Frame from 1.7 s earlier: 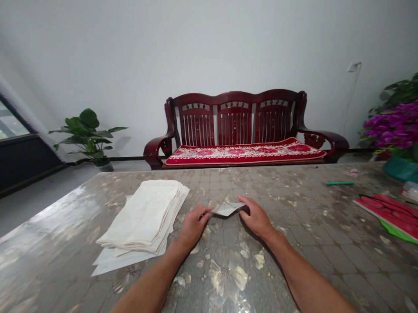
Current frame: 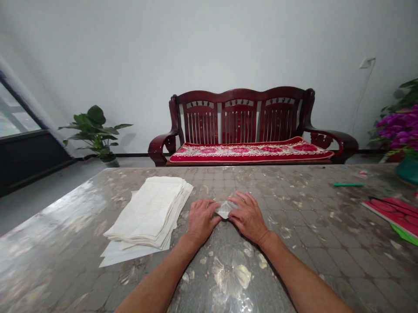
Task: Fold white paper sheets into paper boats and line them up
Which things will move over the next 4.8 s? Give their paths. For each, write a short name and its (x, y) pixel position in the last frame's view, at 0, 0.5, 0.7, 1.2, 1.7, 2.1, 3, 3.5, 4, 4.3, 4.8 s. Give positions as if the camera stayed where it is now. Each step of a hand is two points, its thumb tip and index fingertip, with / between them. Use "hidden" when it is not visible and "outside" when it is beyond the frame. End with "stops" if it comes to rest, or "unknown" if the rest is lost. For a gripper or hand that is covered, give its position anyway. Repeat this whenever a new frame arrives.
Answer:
white folded paper boat: (225, 209) (226, 210) (226, 210) (227, 211) (227, 210) (229, 210) (225, 205) (250, 184) (260, 181) (266, 178) (266, 177)
left hand: (220, 215)/(220, 207) (220, 215)/(221, 213) (220, 214)/(221, 213) (219, 216)/(222, 214) (214, 214)/(213, 205) (216, 215)/(214, 209) (209, 207)/(209, 203) (206, 206)/(203, 196) (208, 209)/(210, 205) (208, 210)/(211, 205) (209, 211)/(212, 209)
right hand: (230, 216)/(229, 218) (232, 214)/(230, 214) (232, 213)/(229, 215) (238, 214)/(231, 212) (249, 213)/(237, 203) (250, 212)/(238, 199) (243, 208)/(239, 207) (263, 196)/(259, 193) (273, 193)/(269, 189) (278, 188)/(273, 184) (275, 188)/(272, 181)

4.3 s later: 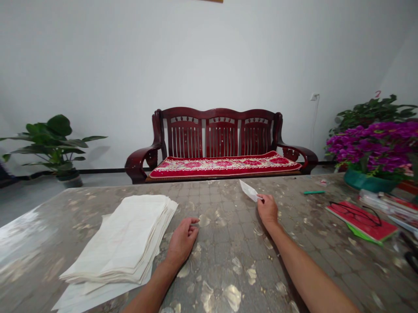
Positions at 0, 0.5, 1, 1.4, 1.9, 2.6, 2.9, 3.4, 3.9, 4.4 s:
white paper sheet: (121, 234) (121, 234) (121, 234) (121, 234) (121, 234) (121, 234) (121, 234) (124, 235) (117, 233) (195, 225)
left hand: (195, 229)/(198, 223) (196, 230)/(199, 227) (196, 231)/(199, 229) (196, 231)/(199, 230) (196, 232)/(199, 230) (169, 213)/(173, 206) (158, 221)/(140, 212) (149, 232)/(142, 224) (136, 229)/(135, 230) (199, 243)/(202, 242)
right hand: (260, 199)/(256, 196) (258, 200)/(255, 194) (256, 200)/(254, 193) (257, 200)/(255, 192) (257, 199)/(254, 198) (258, 199)/(257, 194) (250, 204)/(244, 202) (243, 208)/(238, 209) (243, 209)/(238, 211) (217, 216)/(217, 203)

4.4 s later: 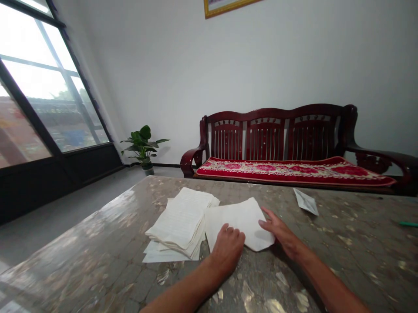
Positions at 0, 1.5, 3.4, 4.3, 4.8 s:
white paper sheet: (238, 223) (250, 207) (250, 222) stops
left hand: (240, 242)/(243, 242) (226, 205)/(225, 206) (221, 222)/(217, 230) (227, 223)/(219, 229) (225, 222)/(218, 228)
right hand: (260, 220)/(259, 208) (277, 214)/(274, 209) (281, 228)/(284, 238) (281, 222)/(282, 227) (285, 224)/(285, 228)

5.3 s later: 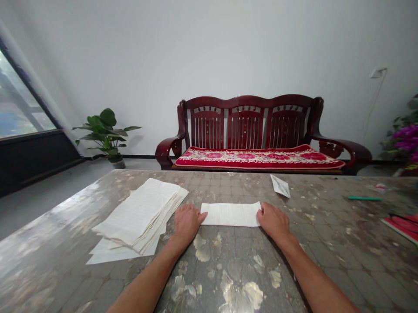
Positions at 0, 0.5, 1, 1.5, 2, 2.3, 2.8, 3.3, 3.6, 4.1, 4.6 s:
left hand: (205, 213)/(198, 219) (205, 213)/(197, 218) (203, 212)/(200, 206) (219, 214)/(216, 211) (231, 221)/(234, 209) (232, 222)/(234, 209) (230, 220)/(231, 207) (215, 215)/(213, 202) (214, 215)/(211, 202) (213, 215)/(211, 202) (200, 210)/(197, 200)
right hand: (263, 210)/(262, 211) (264, 210)/(262, 211) (263, 209)/(264, 211) (261, 209)/(257, 208) (260, 211)/(256, 210) (238, 209)/(233, 200) (232, 208)/(235, 200) (257, 212)/(259, 200) (238, 208)/(241, 196) (238, 211)/(241, 199) (260, 209)/(260, 200)

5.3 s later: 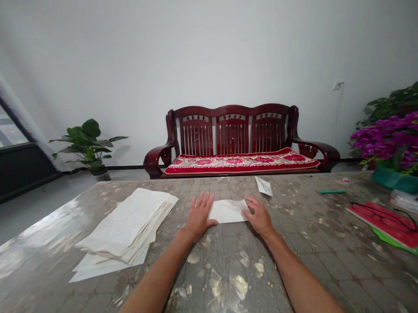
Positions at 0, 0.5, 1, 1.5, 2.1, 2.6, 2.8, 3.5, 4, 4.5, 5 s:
white paper sheet: (225, 211) (224, 201) (222, 237) (222, 228) (219, 212) stops
left hand: (215, 219)/(215, 196) (204, 213)/(209, 217) (206, 230)/(206, 233) (199, 235)/(205, 231) (202, 218)/(198, 225) (199, 219)/(201, 207) (203, 225)/(218, 216) (222, 219)/(221, 205) (216, 215)/(218, 204) (210, 211)/(208, 201) (206, 211)/(204, 201)
right hand: (245, 210)/(242, 208) (255, 210)/(252, 192) (232, 224)/(228, 214) (236, 229)/(232, 227) (238, 214)/(241, 218) (238, 214)/(241, 211) (238, 214)/(238, 206) (225, 213)/(221, 204) (218, 202)/(221, 195) (228, 209)/(231, 199) (227, 206)/(230, 196)

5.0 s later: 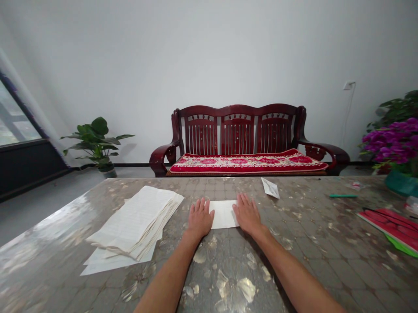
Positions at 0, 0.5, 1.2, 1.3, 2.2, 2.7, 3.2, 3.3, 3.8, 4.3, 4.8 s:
left hand: (212, 211)/(209, 201) (211, 211)/(209, 201) (216, 223)/(218, 210) (219, 237)/(220, 215) (212, 228)/(218, 228) (212, 232)/(214, 229) (210, 232)/(212, 232) (209, 232)/(212, 233) (210, 230)/(212, 233) (212, 228)/(210, 231) (213, 228)/(215, 227)
right hand: (233, 207)/(236, 197) (228, 210)/(230, 200) (240, 219)/(239, 217) (244, 219)/(239, 216) (236, 226)/(231, 226) (246, 223)/(237, 224) (231, 227)/(236, 236) (232, 226)/(236, 235) (231, 224)/(234, 226) stops

